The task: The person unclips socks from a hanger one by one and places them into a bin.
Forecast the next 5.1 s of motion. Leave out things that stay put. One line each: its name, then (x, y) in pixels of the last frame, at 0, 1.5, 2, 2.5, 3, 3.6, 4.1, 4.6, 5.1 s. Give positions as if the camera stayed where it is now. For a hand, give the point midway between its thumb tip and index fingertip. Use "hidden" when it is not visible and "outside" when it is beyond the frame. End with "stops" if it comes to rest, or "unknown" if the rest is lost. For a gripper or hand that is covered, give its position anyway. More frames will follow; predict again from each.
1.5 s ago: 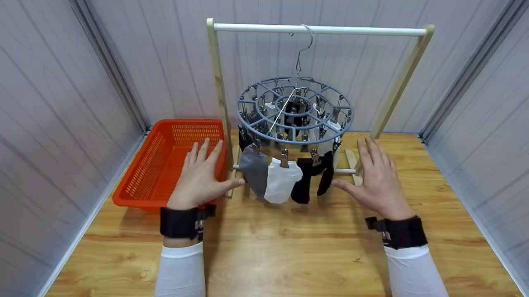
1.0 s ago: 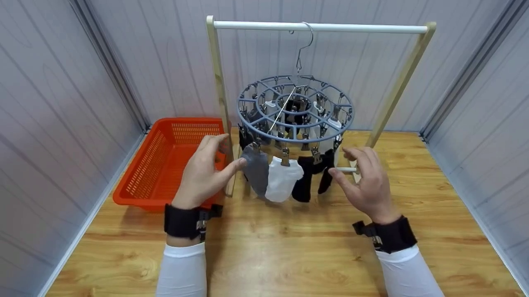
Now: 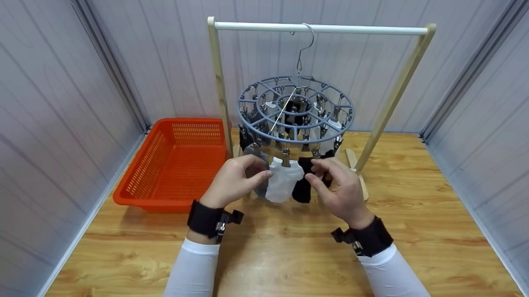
white sock: (283, 180) (283, 181) (278, 186) (278, 189) (279, 191) (278, 193) (278, 192) (275, 193) (274, 196)
left hand: (266, 170) (281, 182) (280, 184) (279, 189) (281, 191) (284, 191) (284, 190) (282, 191) (276, 196)
right hand: (308, 168) (295, 165) (289, 163) (284, 161) (283, 157) (285, 155) (288, 158) (288, 162) (290, 162)

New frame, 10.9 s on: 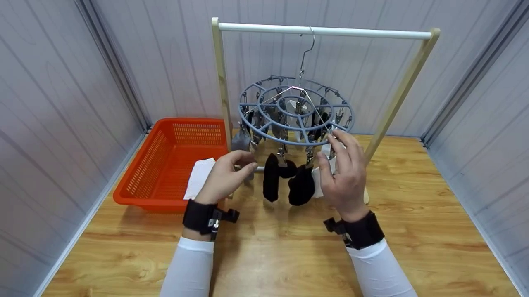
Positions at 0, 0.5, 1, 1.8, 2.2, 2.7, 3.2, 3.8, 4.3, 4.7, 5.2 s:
black sock: (274, 176) (273, 177) (274, 181) (276, 186) (279, 188) (280, 188) (279, 187) (278, 187) (278, 186) (277, 187) (272, 188)
left hand: (254, 160) (270, 167) (279, 180) (283, 186) (286, 188) (287, 190) (287, 187) (286, 185) (285, 186) (282, 188) (276, 188)
right hand: (323, 143) (322, 142) (323, 142) (303, 155) (295, 157) (296, 155) (297, 157) (296, 158) (296, 159) (299, 156) (300, 154)

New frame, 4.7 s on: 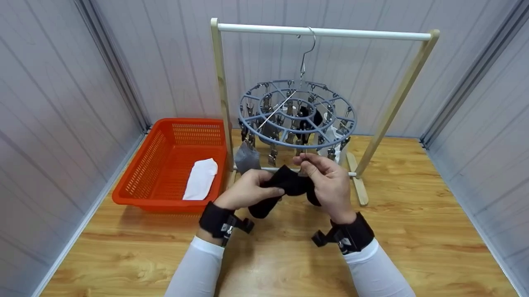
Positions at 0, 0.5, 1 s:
black sock: (276, 188) (271, 188) (261, 185)
left hand: (281, 189) (275, 189) (265, 186)

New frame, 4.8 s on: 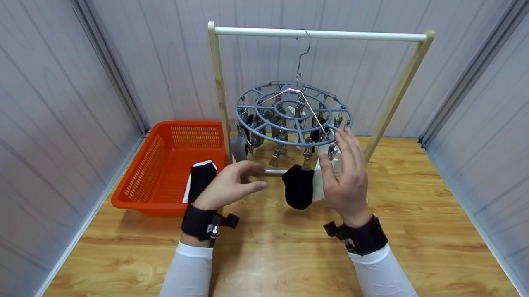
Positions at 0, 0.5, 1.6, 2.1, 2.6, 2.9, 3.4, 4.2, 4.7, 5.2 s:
black sock: (298, 187) (298, 187) (284, 194) (282, 195) (284, 198) (285, 200) (283, 198) (279, 198) stops
left hand: (263, 176) (278, 179) (282, 189) (281, 192) (284, 195) (285, 195) (285, 193) (282, 192) stops
right hand: (326, 143) (319, 147) (313, 151) (303, 159) (291, 161) (292, 158) (295, 157) stops

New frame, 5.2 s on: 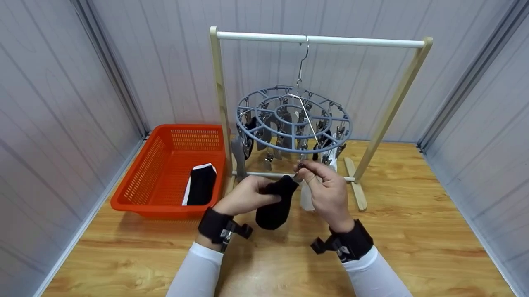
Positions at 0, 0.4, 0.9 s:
black sock: (275, 203) (272, 204) (258, 200)
left hand: (280, 194) (275, 197) (262, 193)

